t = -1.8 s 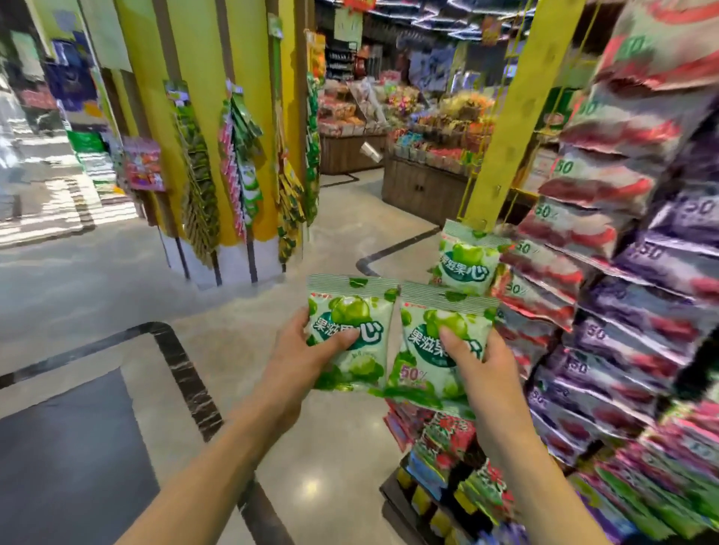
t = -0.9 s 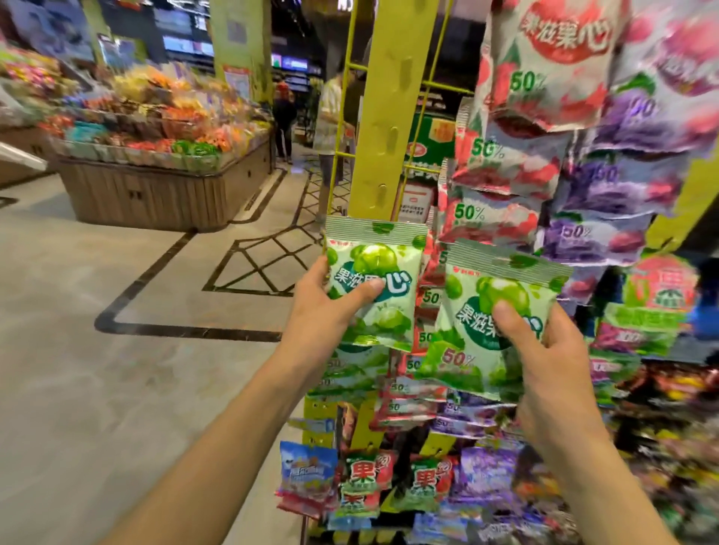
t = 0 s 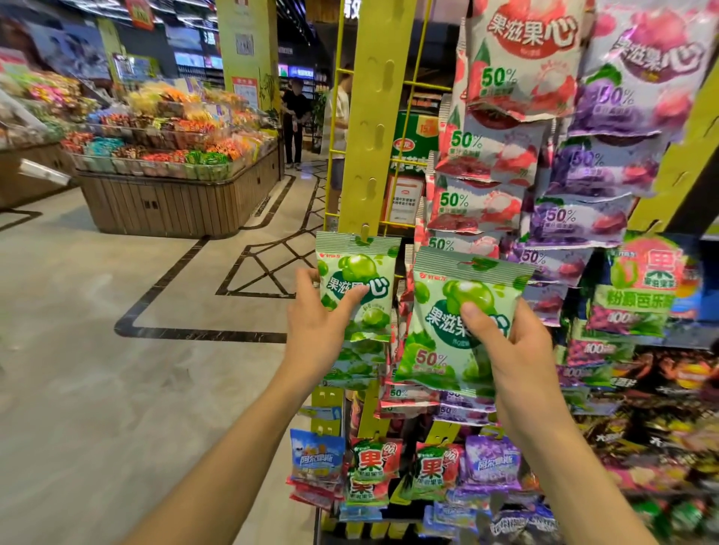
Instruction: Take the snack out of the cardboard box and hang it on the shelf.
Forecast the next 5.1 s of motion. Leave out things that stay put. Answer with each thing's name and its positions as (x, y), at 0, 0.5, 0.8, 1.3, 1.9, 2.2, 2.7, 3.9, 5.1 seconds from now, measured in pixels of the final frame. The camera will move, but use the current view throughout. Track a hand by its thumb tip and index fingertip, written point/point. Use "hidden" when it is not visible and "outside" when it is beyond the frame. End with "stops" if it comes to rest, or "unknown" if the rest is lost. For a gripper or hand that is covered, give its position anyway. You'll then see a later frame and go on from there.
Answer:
green fruit candy bag: (355, 287) (339, 290) (321, 303) (321, 303) (321, 303) (321, 303) (321, 303) hidden hidden
green fruit candy bag: (458, 321) (439, 299) (412, 249) (360, 214) (359, 251) stops
left hand: (361, 283)/(334, 278) (337, 296)/(307, 282) (339, 312)/(317, 295) (340, 315)/(322, 298) (338, 313)/(320, 294) (339, 318)/(320, 298) (332, 332)/(301, 312) outside outside
right hand: (461, 309)/(479, 293) (448, 280)/(450, 264) (413, 229)/(415, 219) (358, 188)/(363, 210) (355, 222)/(369, 235) (357, 239)/(383, 246) (386, 305)/(402, 306) outside outside

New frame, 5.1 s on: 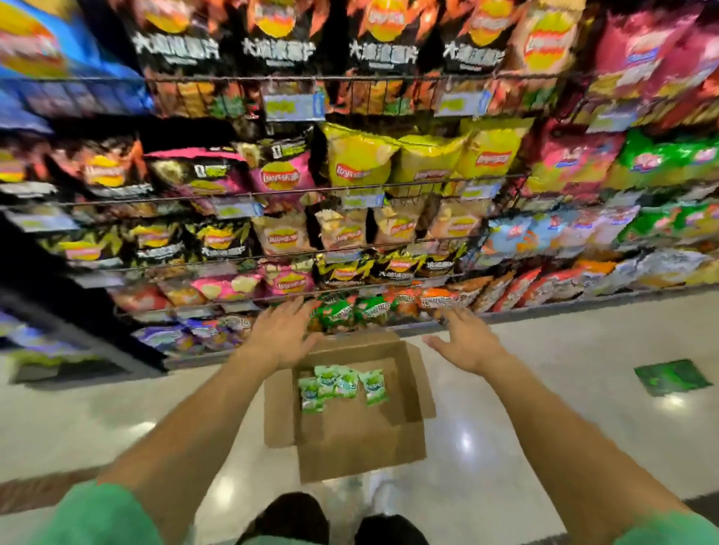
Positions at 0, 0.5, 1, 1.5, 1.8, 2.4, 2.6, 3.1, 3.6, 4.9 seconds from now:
green fruit candy bag: (347, 383) (347, 383) (347, 383) (348, 384) (346, 384) (304, 322) (249, 293) outside hidden hidden
green fruit candy bag: (374, 387) (374, 387) (374, 387) (372, 390) (369, 385) (359, 305) (321, 266) outside outside outside
left hand: (323, 331)/(312, 297) (325, 348)/(313, 327) (342, 395)/(332, 383) (348, 391)/(336, 389) (347, 391)/(340, 387) (312, 329)/(305, 321) (261, 300)/(246, 292) outside unknown
right hand: (422, 333)/(443, 309) (399, 334)/(405, 310) (378, 390)/(382, 379) (369, 390)/(380, 386) (366, 387)/(366, 386) (354, 303)/(358, 289) (316, 267)/(320, 246) outside outside outside

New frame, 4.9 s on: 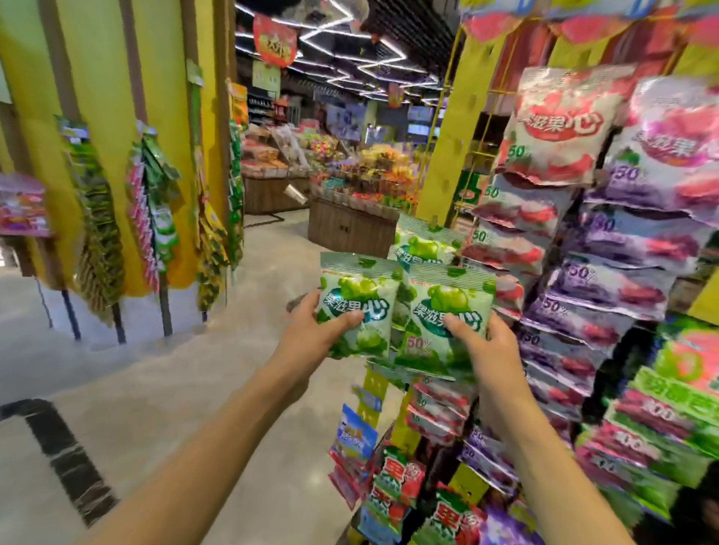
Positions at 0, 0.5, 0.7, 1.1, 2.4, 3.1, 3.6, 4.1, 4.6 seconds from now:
green fruit candy bag: (358, 305) (404, 241) (418, 221) (430, 184) (383, 221) stops
green fruit candy bag: (445, 319) (501, 300) (522, 282) (531, 274) (482, 253) (448, 188) (445, 166) (436, 192) (435, 195)
left hand: (359, 315)/(350, 297) (416, 258)/(413, 246) (440, 227)/(424, 226) (448, 191)/(433, 187) (397, 255)/(382, 237) (404, 263)/(403, 259) (396, 266)/(395, 270) stops
right hand: (448, 314)/(451, 308) (502, 288)/(508, 282) (523, 273)/(532, 264) (535, 267)/(539, 261) (483, 246)/(490, 235) (448, 174)/(458, 176) (445, 148)/(451, 166) (438, 177)/(446, 198) (426, 207)/(457, 215)

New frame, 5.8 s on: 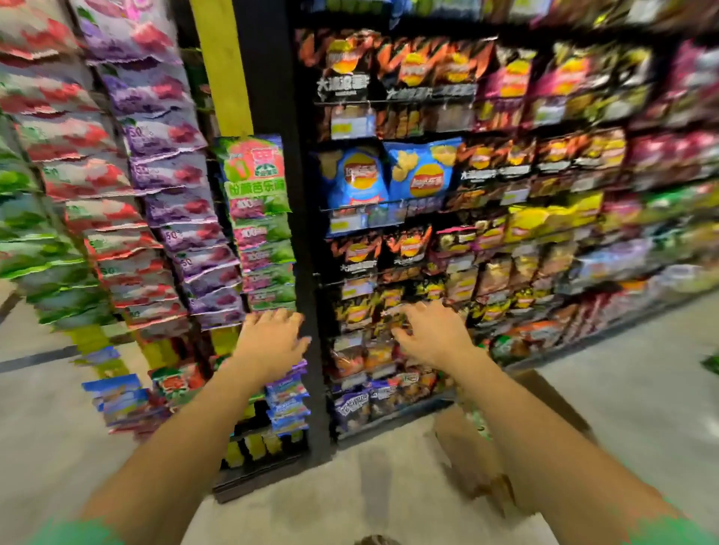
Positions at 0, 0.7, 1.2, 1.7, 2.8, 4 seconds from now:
green fruit candy bag: hidden (488, 436) (488, 436) (488, 436) (484, 438) (528, 387)
green fruit candy bag: hidden (486, 427) (486, 427) (486, 427) (487, 428) (545, 371)
left hand: (308, 336)/(298, 316) (554, 334)/(539, 319) (584, 307)/(567, 298) (548, 314)/(527, 310) (485, 439)/(472, 439) (530, 393)/(520, 393)
right hand: (393, 325)/(402, 310) (642, 366)/(651, 351) (650, 328)/(657, 318) (599, 305)/(588, 297) (495, 428)/(496, 426) (545, 368)/(539, 362)

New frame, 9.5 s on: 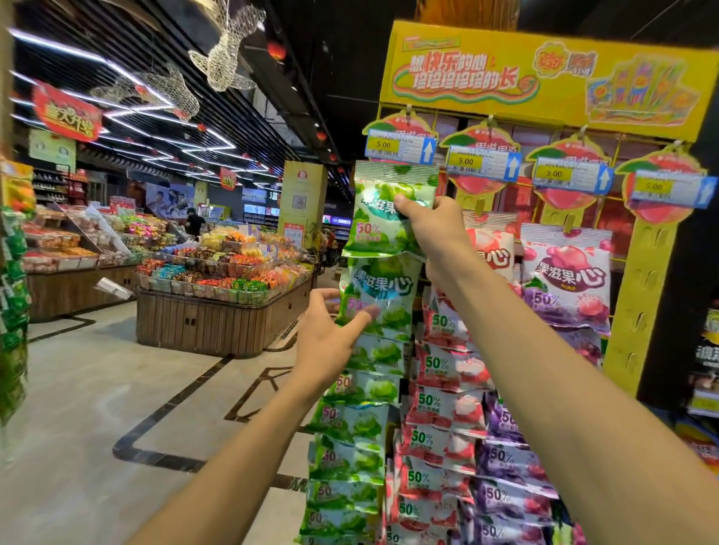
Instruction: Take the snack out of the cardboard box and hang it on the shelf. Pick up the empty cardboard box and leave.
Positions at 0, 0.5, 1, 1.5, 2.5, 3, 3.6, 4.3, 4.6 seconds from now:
green fruit candy bag: (390, 210) (382, 227) (394, 207) (390, 224) (387, 241) (387, 241) hidden hidden hidden
left hand: (375, 301)/(343, 289) (377, 302)/(343, 292) (376, 304)/(343, 293) (375, 303)/(343, 295) (374, 313)/(341, 307) (353, 481)/(329, 449) outside unknown
right hand: (394, 194)/(404, 204) (387, 207)/(425, 212) (405, 185)/(443, 189) (400, 204)/(418, 196) (392, 280)/(407, 246) (474, 455)/(483, 424) outside unknown

